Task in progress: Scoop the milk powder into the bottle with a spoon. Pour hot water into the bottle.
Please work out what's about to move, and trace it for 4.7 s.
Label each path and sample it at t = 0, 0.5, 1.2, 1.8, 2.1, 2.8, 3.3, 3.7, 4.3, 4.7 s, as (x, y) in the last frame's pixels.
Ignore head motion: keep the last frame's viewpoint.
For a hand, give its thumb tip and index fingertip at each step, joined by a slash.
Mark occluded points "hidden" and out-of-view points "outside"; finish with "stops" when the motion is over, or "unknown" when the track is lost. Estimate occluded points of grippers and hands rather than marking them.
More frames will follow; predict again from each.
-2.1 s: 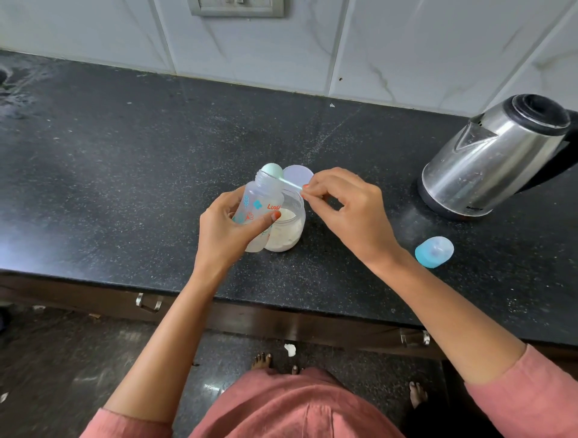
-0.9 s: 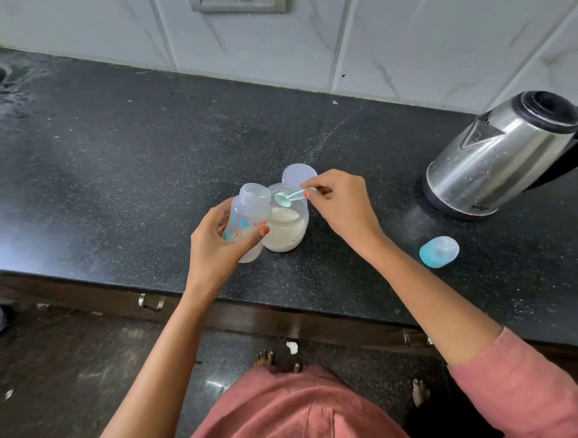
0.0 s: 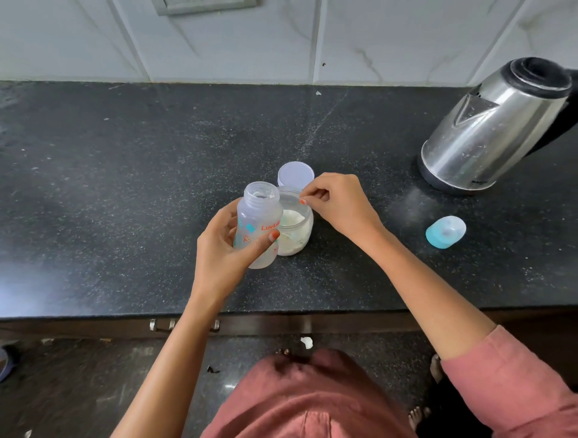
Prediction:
clear baby bottle: (258, 226) (342, 196) (422, 157) (412, 144) (413, 141) (393, 142) (377, 141) (366, 143) (360, 150) (356, 151)
steel electric kettle with black handle: (489, 128) (489, 128) (489, 128) (494, 126) (491, 127) (490, 118) (478, 108) (465, 109) (457, 110) (448, 115)
left hand: (279, 233)/(257, 199) (364, 206)/(343, 171) (432, 167)/(421, 134) (423, 152)/(405, 126) (425, 150)/(409, 124) (405, 151)/(392, 123) (389, 153)/(373, 126) (378, 156)/(362, 128) (372, 161)/(356, 134) (369, 162)/(352, 136)
right hand: (304, 197)/(300, 196) (375, 183)/(371, 178) outside outside/(577, 77) outside/(567, 83) outside/(572, 66) (564, 36)/(546, 37) (519, 46)/(517, 42) (499, 51)/(500, 34) (482, 56)/(480, 54)

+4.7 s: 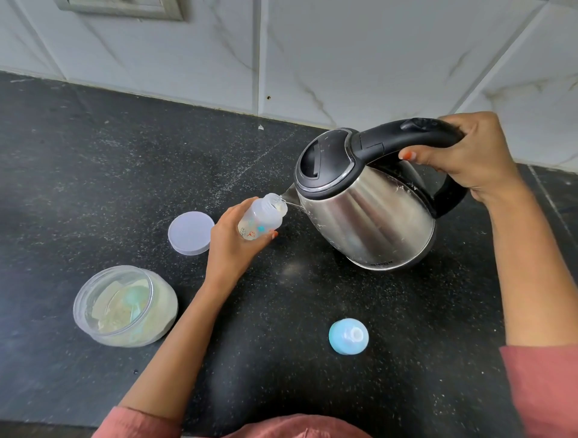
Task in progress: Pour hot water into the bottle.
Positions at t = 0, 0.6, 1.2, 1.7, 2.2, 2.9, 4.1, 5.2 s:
right hand: (389, 149)/(402, 138) (396, 147)/(399, 135) (384, 156)/(403, 146) (385, 154)/(403, 146) (389, 155)/(398, 145) (388, 158)/(403, 148) (389, 157)/(405, 147) (379, 159)/(398, 150)

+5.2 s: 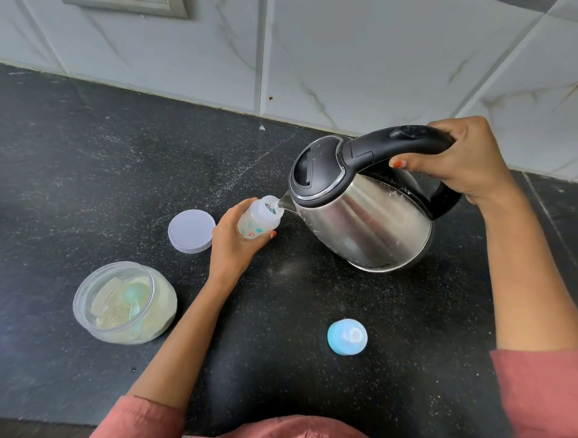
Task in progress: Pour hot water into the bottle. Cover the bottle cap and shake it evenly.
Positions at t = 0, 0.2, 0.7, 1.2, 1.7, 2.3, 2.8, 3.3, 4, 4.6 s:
clear baby bottle: (259, 219) (259, 218) (259, 218) (260, 218) (268, 214) (294, 215) (309, 223) (320, 227) (306, 260) (284, 310)
steel electric kettle with black handle: (363, 203) (363, 203) (362, 203) (362, 203) (370, 204) (408, 208) (426, 216) (430, 220) (423, 224) (423, 224)
left hand: (273, 232)/(256, 199) (273, 232)/(256, 199) (273, 232)/(256, 198) (273, 233)/(255, 198) (282, 229)/(264, 195) (310, 229)/(296, 195) (324, 235)/(311, 202) (334, 240)/(321, 206) (322, 275)/(311, 240) (303, 329)/(290, 288)
right hand: (383, 161)/(401, 153) (383, 162)/(405, 157) (385, 156)/(405, 156) (388, 159)/(401, 153) (405, 159)/(407, 147) (503, 171)/(489, 165) (521, 197)/(510, 185) (523, 220)/(506, 199) (495, 249)/(531, 229) (325, 353)/(343, 308)

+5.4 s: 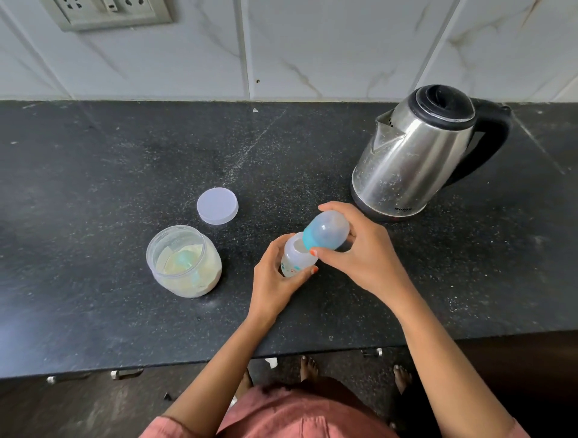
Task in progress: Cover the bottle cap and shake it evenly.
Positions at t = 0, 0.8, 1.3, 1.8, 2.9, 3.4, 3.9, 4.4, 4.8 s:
blue bottle cap with clear dome: (326, 231) (304, 239) stops
right hand: (312, 252)/(317, 205) (285, 263)/(300, 210) (288, 262)/(303, 220) (294, 264)/(301, 224) (295, 266)/(299, 225) (299, 267)/(298, 222) (297, 268)/(293, 221) (292, 269)/(292, 221) (292, 263)/(304, 226)

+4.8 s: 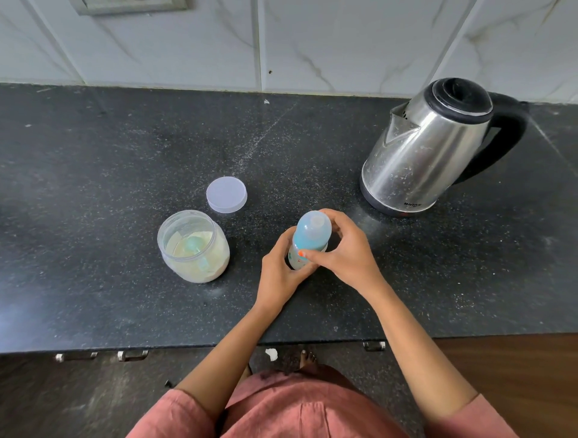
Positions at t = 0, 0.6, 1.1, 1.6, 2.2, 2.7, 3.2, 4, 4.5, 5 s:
clear baby bottle: (303, 253) (304, 253) (305, 255) (304, 254) (303, 253) (306, 255) (349, 233) (338, 261) (352, 237) (323, 269)
blue bottle cap with clear dome: (312, 231) (313, 232) (313, 232) (311, 232) (312, 233) (312, 234) (385, 210) (369, 220) (394, 205) (341, 220)
left hand: (319, 260)/(305, 226) (321, 258)/(312, 225) (321, 257)/(312, 225) (321, 263)/(309, 228) (320, 258)/(311, 225) (313, 264)/(307, 228) (288, 242)/(279, 213) (281, 241)/(270, 221) stops
right hand: (300, 252)/(313, 216) (301, 255)/(306, 218) (294, 247)/(308, 219) (306, 259)/(301, 217) (297, 250)/(308, 215) (291, 262)/(307, 224) (362, 213)/(360, 213) (340, 245)/(344, 235) (357, 223)/(360, 216) (320, 251)/(321, 241)

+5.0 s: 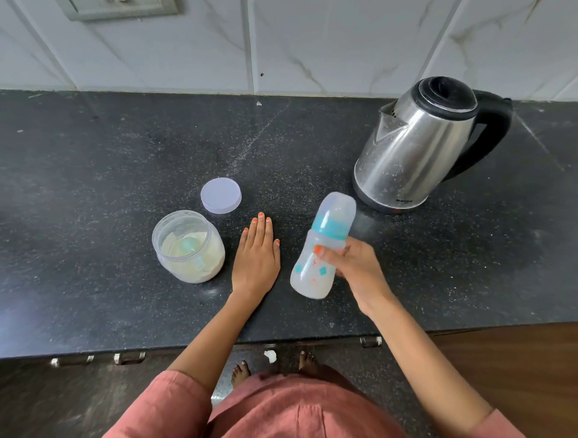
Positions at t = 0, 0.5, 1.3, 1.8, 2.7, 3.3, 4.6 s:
clear baby bottle: (318, 265) (346, 227) (333, 237) (325, 251) (333, 238) (337, 239) (330, 236)
blue bottle cap with clear dome: (334, 216) (387, 197) (368, 200) (348, 203) (370, 201) (372, 201) (368, 197)
right hand: (314, 247)/(315, 237) (353, 212)/(354, 205) (338, 218)/(339, 211) (326, 230)/(326, 222) (336, 221)/(338, 211) (342, 219)/(343, 212) (333, 218)/(336, 208)

